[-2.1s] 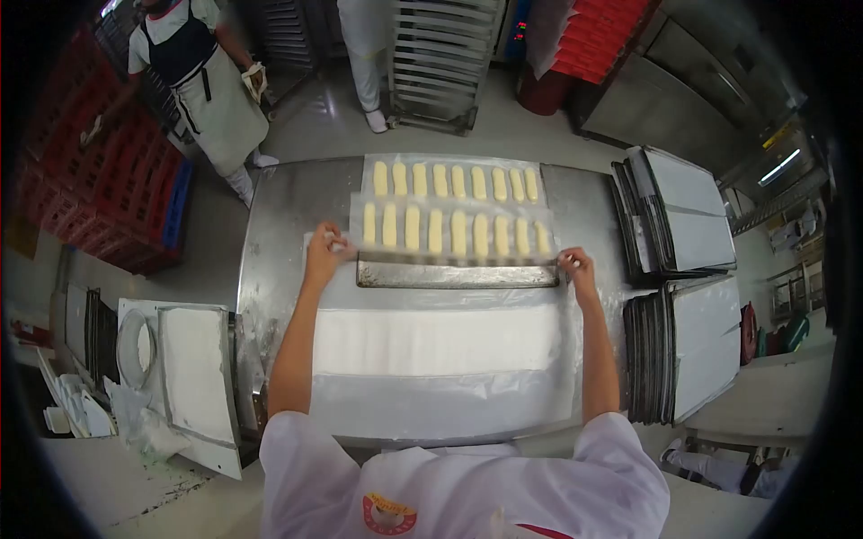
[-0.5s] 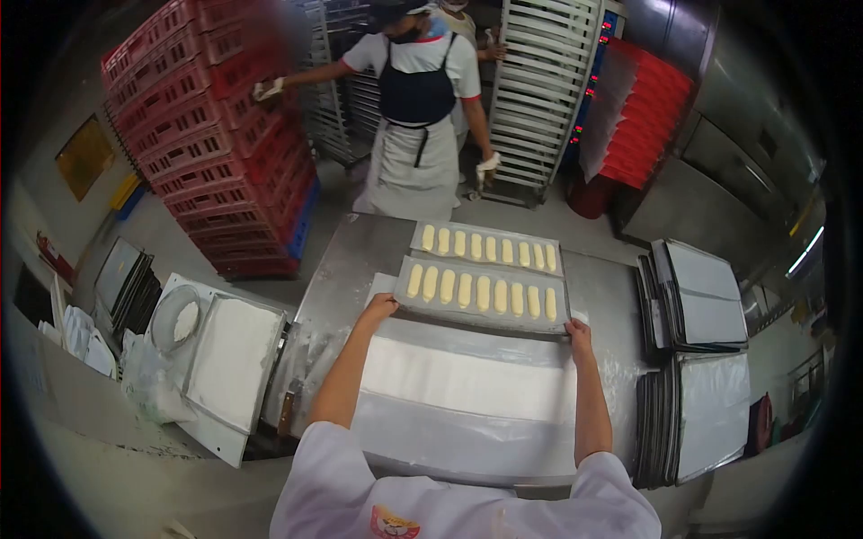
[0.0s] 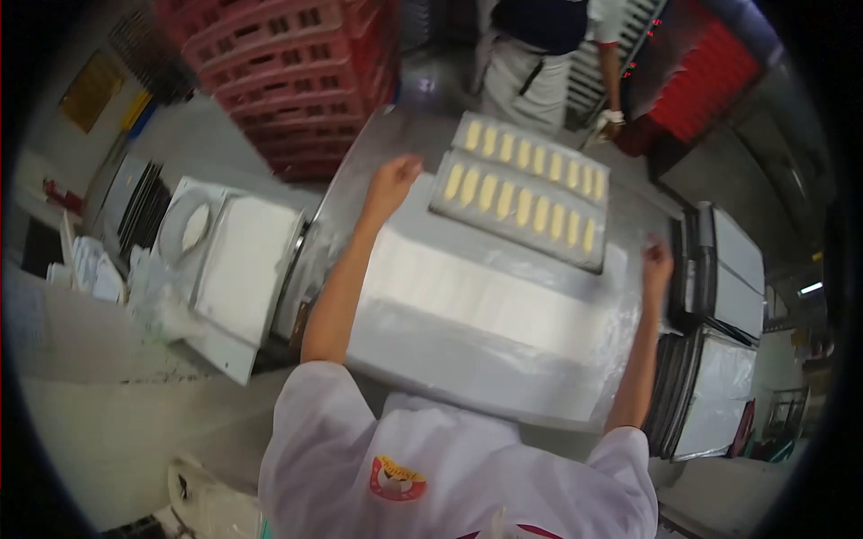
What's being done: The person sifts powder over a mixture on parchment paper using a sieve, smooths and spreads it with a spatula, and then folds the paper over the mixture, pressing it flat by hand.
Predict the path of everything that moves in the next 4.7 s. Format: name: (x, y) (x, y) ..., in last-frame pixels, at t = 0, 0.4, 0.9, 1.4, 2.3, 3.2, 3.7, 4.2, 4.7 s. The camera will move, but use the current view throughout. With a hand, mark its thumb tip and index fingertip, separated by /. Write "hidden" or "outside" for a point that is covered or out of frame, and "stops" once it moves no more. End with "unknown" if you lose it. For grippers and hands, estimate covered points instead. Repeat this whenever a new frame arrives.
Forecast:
round metal sieve: (186, 226) (186, 226) (186, 226) (186, 226) (195, 222) (187, 261) (187, 291) (191, 309) (199, 301)
offset spatula with wooden handle: (315, 293) (315, 293) (315, 293) (315, 293) (317, 278) (341, 244) (288, 227) stops
left hand: (416, 171)/(414, 164) (431, 235)/(474, 203) (435, 347)/(442, 332) (229, 343)/(232, 343) (191, 242)/(188, 241) (184, 301)/(182, 293) (183, 330)/(180, 322) (182, 346)/(182, 341) (188, 339)/(186, 331)
right hand: (643, 251)/(648, 235) (528, 266)/(549, 236) (478, 324)/(471, 298) (482, 355)/(478, 344) (292, 324)/(300, 315) (328, 277)/(337, 263) (286, 243)/(283, 224) stops

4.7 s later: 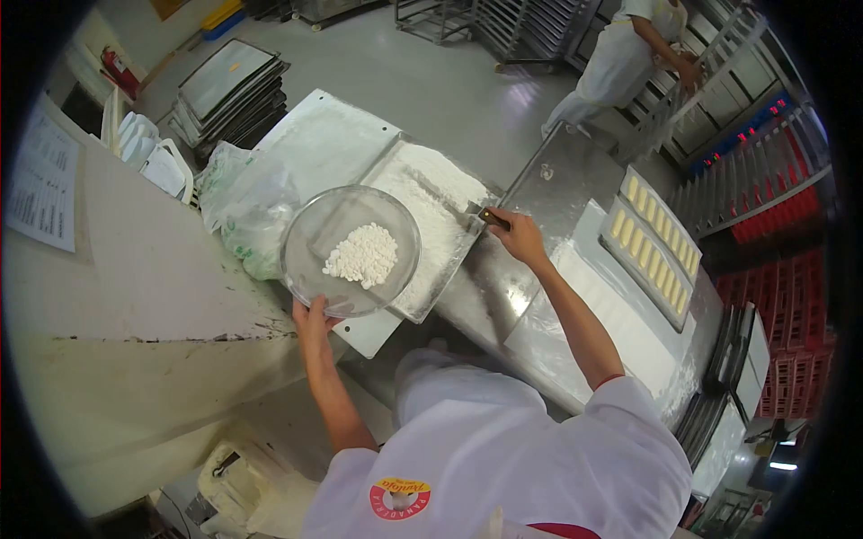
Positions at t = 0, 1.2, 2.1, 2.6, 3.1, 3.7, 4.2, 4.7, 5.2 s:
round metal sieve: (351, 252) (395, 231) (354, 243) (368, 241) (387, 236) (366, 250) (367, 252) (384, 238) (359, 244)
offset spatula with wooden handle: (479, 213) (502, 204) (466, 227) (484, 204) (450, 211) (467, 216) (468, 204) (448, 217) (477, 210)
left hand: (320, 296)/(309, 281) (354, 268)/(349, 256) (315, 287)/(305, 272) (330, 279)/(323, 270) (349, 273)/(344, 262) (330, 293)/(322, 279) (330, 294)/(322, 283) (344, 277)/(338, 265) (319, 289)/(309, 277)
right hand: (491, 227)/(489, 209) (524, 237)/(512, 205) (478, 241)/(475, 222) (502, 223)/(495, 202) (486, 234)/(457, 214) (481, 231)/(476, 213) (485, 220)/(480, 200) (485, 234)/(458, 214) (494, 225)/(489, 211)

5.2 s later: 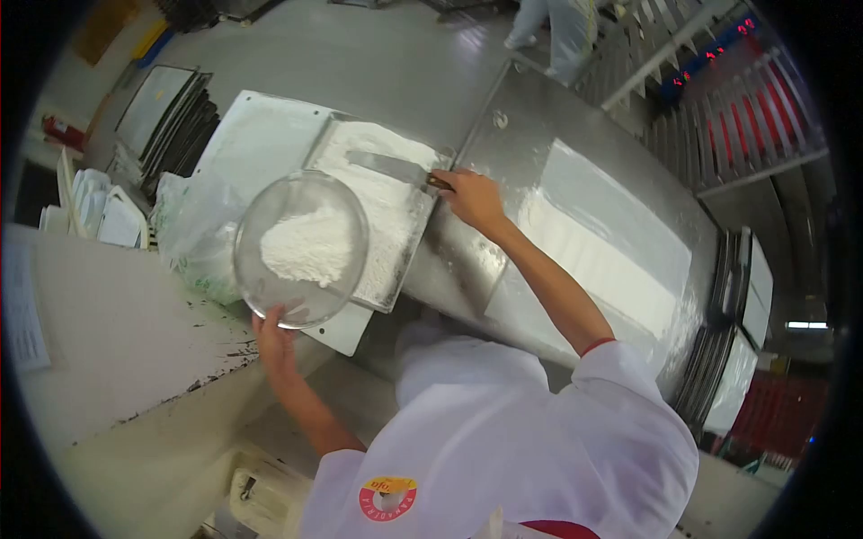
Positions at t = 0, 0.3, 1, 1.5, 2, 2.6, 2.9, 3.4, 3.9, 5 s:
round metal sieve: (302, 249) (295, 252) (321, 246) (337, 237) (317, 220) (492, 229) (583, 252) (598, 259) (575, 251) (651, 306)
offset spatula with wooden handle: (425, 178) (408, 219) (410, 178) (405, 200) (426, 200) stops
left hand: (277, 304)/(267, 292) (273, 309)/(262, 294) (291, 297)/(282, 284) (301, 285)/(290, 271) (282, 277)/(265, 261) (443, 259)/(423, 226) (545, 263)/(534, 237) (569, 274)/(555, 248) (547, 273)/(528, 249) (632, 327)/(617, 305)
right hand: (446, 191)/(437, 177) (425, 232)/(416, 214) (438, 192)/(424, 169) (447, 213)/(419, 190) (438, 214)/(438, 195) (627, 284)/(617, 272) (666, 349)/(659, 339) (665, 366)/(657, 359) (666, 359)/(658, 351) (660, 338)/(664, 333)

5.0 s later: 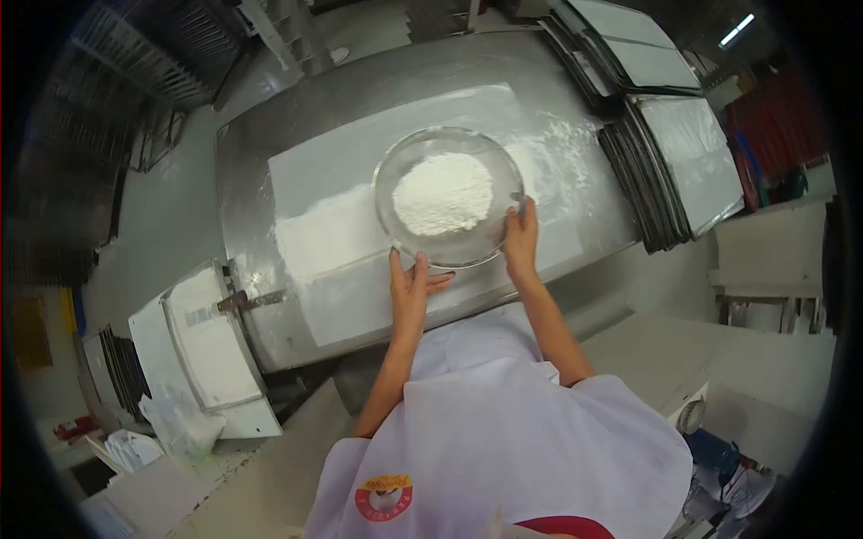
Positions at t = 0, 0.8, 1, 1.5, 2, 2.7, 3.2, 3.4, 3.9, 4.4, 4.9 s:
round metal sieve: (449, 198) (491, 181) (499, 170) (528, 155) (542, 150) (496, 162) (430, 181) (411, 180) (364, 191) (345, 204) (338, 219)
left hand: (420, 252)/(402, 240) (319, 310)/(317, 294) (316, 314)/(315, 298) (305, 327)/(307, 312) (302, 343)/(300, 328) (293, 361)/(292, 346) (285, 374)/(285, 360) (282, 379)/(282, 366) (277, 387)/(276, 373) (272, 391)/(271, 377) (268, 388)/(268, 375)
right hand: (513, 208)/(519, 196) (547, 197)/(546, 186) (552, 196)/(552, 185) (571, 187)/(572, 175) (583, 186)/(585, 174) (541, 195)/(541, 184) (481, 199)/(477, 187) (463, 196)/(458, 184) (414, 199)/(408, 190) (390, 199)/(385, 189) (384, 214)/(379, 205)

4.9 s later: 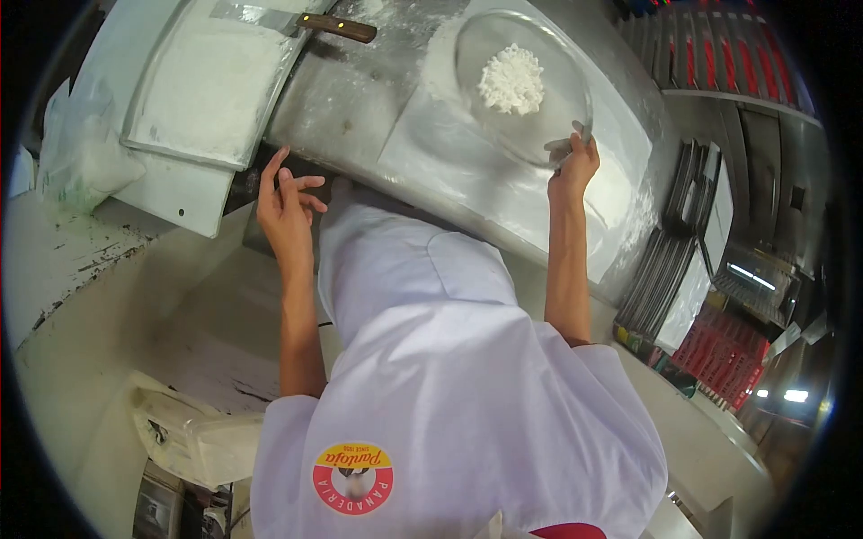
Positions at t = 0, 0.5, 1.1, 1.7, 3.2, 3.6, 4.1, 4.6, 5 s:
round metal sieve: (523, 88) (525, 92) (559, 92) (638, 89) (134, 101) (150, 106) (161, 80) (149, 88) (123, 81)
offset spatula with wooden handle: (299, 20) (299, 20) (299, 20) (299, 20) (279, 44) outside (230, 16) outside (269, 46)
left hand: (283, 167)/(288, 149) (293, 160)/(298, 141) (512, 90)/(473, 58) (580, 67)/(565, 37) (100, 192)/(97, 180) (119, 188)/(112, 178) (127, 160)/(121, 150) (117, 173)/(113, 159) (85, 174)/(83, 162)
right hand: (572, 135)/(570, 123) (574, 135)/(574, 125) (601, 151)/(602, 138) (619, 188)/(608, 176) (313, 39)/(307, 32) outside outside outside (308, 37)/(297, 26)

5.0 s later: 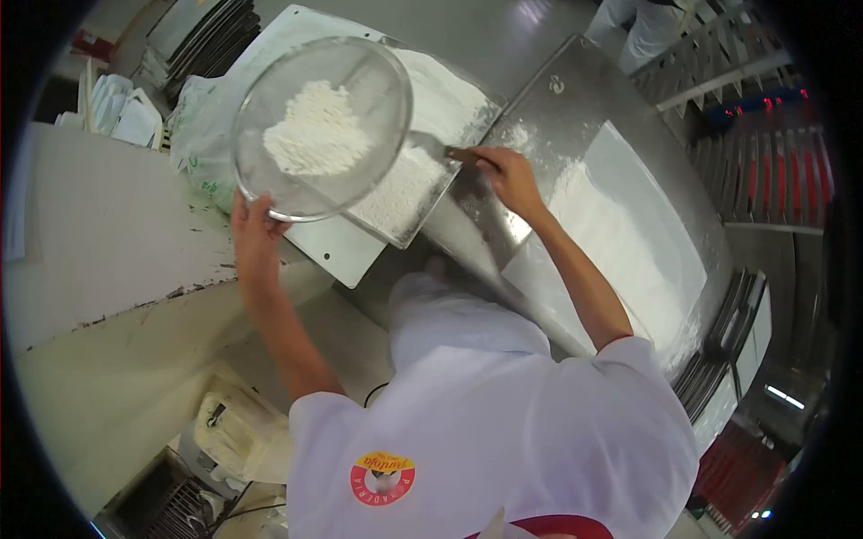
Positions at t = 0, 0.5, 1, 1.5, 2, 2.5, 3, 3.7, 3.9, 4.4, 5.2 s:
round metal sieve: (322, 129) (322, 130) (340, 150) (355, 147) (360, 144) (330, 128) (331, 129) (345, 150) (352, 145) (344, 151) (562, 197)
offset spatula with wooden handle: (444, 152) (433, 178) (481, 122) (475, 102) (455, 102) (454, 144) (437, 169) (472, 102) (430, 127) (474, 89) (460, 131)
left hand: (267, 194)/(259, 177) (268, 191)/(259, 174) (287, 207)/(275, 188) (304, 199)/(293, 179) (309, 195)/(300, 173) (271, 191)/(263, 173) (270, 186)/(264, 168) (296, 201)/(288, 183) (301, 196)/(294, 177) (293, 206)/(277, 186) (478, 208)/(456, 168)
right hand: (482, 163)/(474, 149) (469, 186)/(460, 176) (520, 135)/(510, 126) (523, 117)/(513, 105) (510, 136)/(491, 111) (486, 159)/(481, 147) (473, 184)/(465, 175) (516, 120)/(508, 108) (481, 143)/(469, 124) (510, 114)/(507, 99) (606, 257)/(607, 244)

